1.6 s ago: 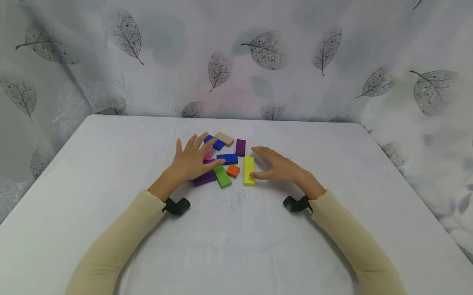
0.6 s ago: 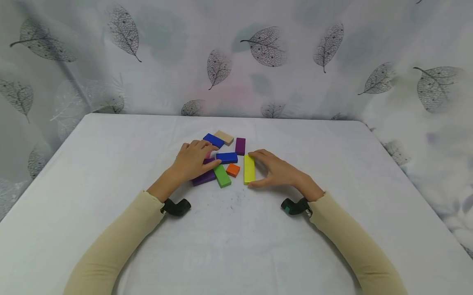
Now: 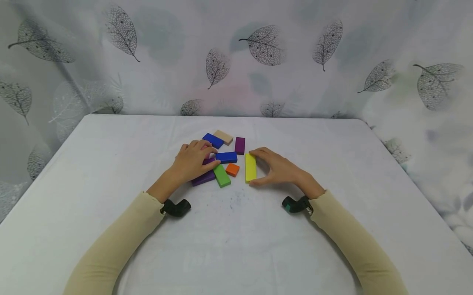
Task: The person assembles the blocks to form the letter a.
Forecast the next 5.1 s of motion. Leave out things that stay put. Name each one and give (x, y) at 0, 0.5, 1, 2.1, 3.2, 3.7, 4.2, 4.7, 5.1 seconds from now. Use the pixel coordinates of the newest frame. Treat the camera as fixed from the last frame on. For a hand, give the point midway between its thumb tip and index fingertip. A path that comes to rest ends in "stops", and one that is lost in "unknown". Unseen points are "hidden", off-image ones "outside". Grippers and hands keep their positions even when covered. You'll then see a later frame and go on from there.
yellow block: (251, 168) (253, 165) (254, 159) (259, 152) stops
left hand: (220, 158) (219, 158) (219, 158) (219, 158) (225, 149) (235, 147) (246, 144) (248, 146) (245, 147)
right hand: (252, 168) (254, 165) (256, 158) (261, 152) stops

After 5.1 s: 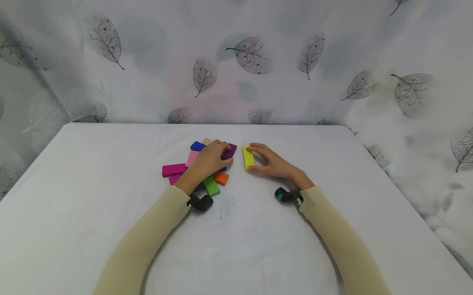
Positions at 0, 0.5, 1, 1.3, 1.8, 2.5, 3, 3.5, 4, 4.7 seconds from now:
left hand: (234, 154) (231, 152) (230, 150) (230, 150) (231, 150) (231, 150) (225, 146) (218, 143) (215, 144) (213, 146)

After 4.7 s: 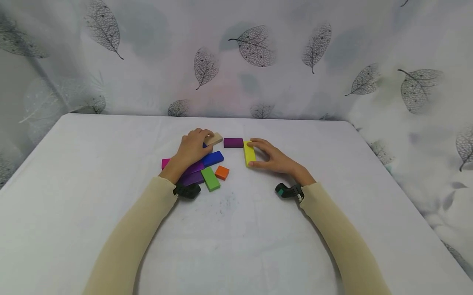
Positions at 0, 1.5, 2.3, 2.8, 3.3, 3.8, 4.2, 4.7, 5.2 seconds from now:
small orange block: (222, 173) (222, 173) (222, 173) (222, 173) (221, 172) (223, 171) (228, 170) (236, 167) (244, 170)
left hand: (214, 141) (214, 147) (220, 153) (228, 167) (227, 174) (229, 172) (233, 171) (243, 170) (249, 172)

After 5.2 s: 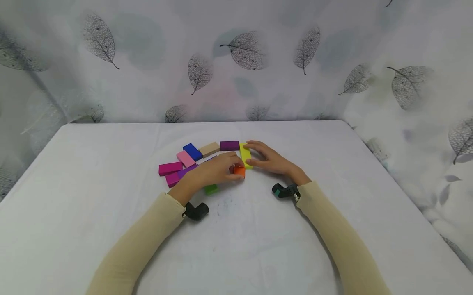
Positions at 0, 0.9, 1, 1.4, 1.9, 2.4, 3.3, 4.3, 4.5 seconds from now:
small orange block: (239, 171) (243, 175) (243, 175) (244, 175) (247, 173) stops
left hand: (244, 174) (244, 177) (244, 176) (243, 176) (248, 174) (249, 173) (228, 177) (212, 186) (215, 185)

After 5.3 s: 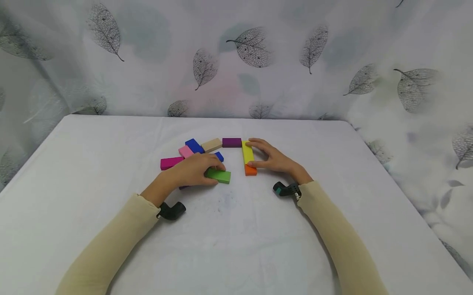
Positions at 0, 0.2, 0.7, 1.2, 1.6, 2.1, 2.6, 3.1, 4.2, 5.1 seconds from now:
green block: (219, 175) (222, 175) (226, 173) (232, 171) stops
blue block: (219, 157) (219, 157) hidden hidden hidden hidden hidden hidden (213, 162) (211, 166)
left hand: (223, 177) (226, 176) (231, 174) (237, 172) (239, 172) (238, 171) (234, 170) (229, 169) (218, 163) (214, 167)

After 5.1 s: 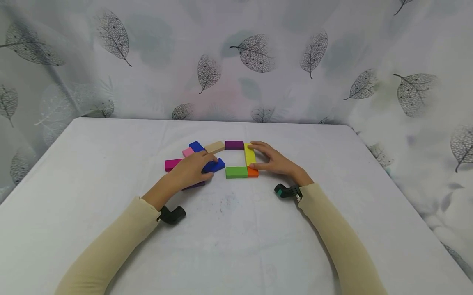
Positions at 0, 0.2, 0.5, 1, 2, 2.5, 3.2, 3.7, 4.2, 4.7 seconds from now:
violet block: (189, 167) (189, 167) (189, 167) (189, 167) (189, 167) (189, 167) (185, 176) (181, 180) (179, 187) (179, 189)
dark purple block: (196, 184) (196, 184) (196, 184) (196, 184) (196, 184) (196, 184) (196, 184) (190, 190) (189, 194) (191, 195)
left hand: (217, 168) (216, 170) (215, 171) (215, 175) (216, 177) (209, 176) (196, 178) (192, 183) (188, 193) (188, 193)

